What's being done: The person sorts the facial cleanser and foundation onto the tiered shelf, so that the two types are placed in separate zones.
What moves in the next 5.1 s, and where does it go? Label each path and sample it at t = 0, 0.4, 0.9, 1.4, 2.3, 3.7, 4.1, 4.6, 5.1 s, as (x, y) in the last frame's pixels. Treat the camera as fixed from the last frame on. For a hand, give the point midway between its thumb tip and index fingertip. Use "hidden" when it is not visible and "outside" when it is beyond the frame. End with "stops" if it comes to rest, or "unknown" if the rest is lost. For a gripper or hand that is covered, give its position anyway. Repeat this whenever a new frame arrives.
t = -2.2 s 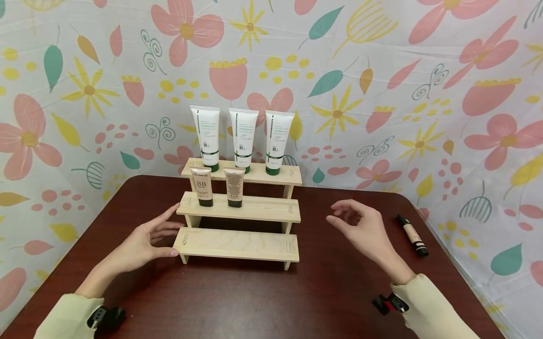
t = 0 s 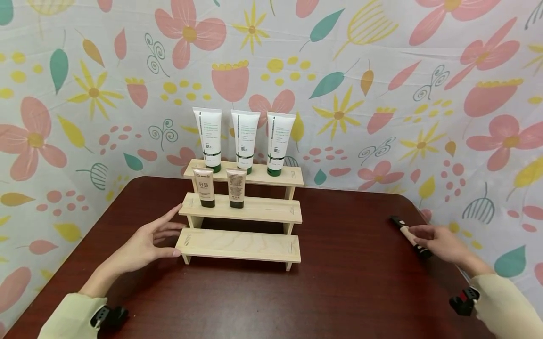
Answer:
beige and black foundation tube: (409, 235) (392, 238) (377, 245) (372, 252) (367, 255) (320, 205) (289, 195) (274, 191) (271, 189)
right hand: (420, 235) (406, 241) (390, 247) (383, 252) (378, 258) (327, 212) (298, 201) (282, 196) (278, 195)

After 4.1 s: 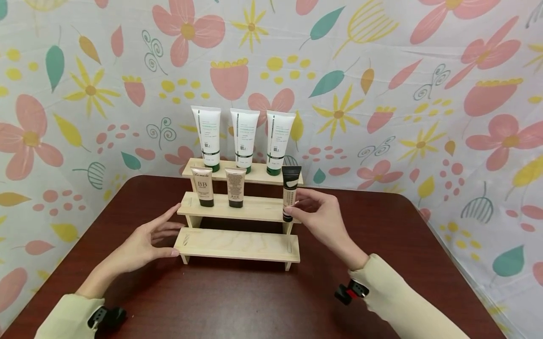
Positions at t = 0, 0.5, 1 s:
beige and black foundation tube: (289, 195) (274, 191) (271, 189)
right hand: (298, 200) (282, 196) (277, 194)

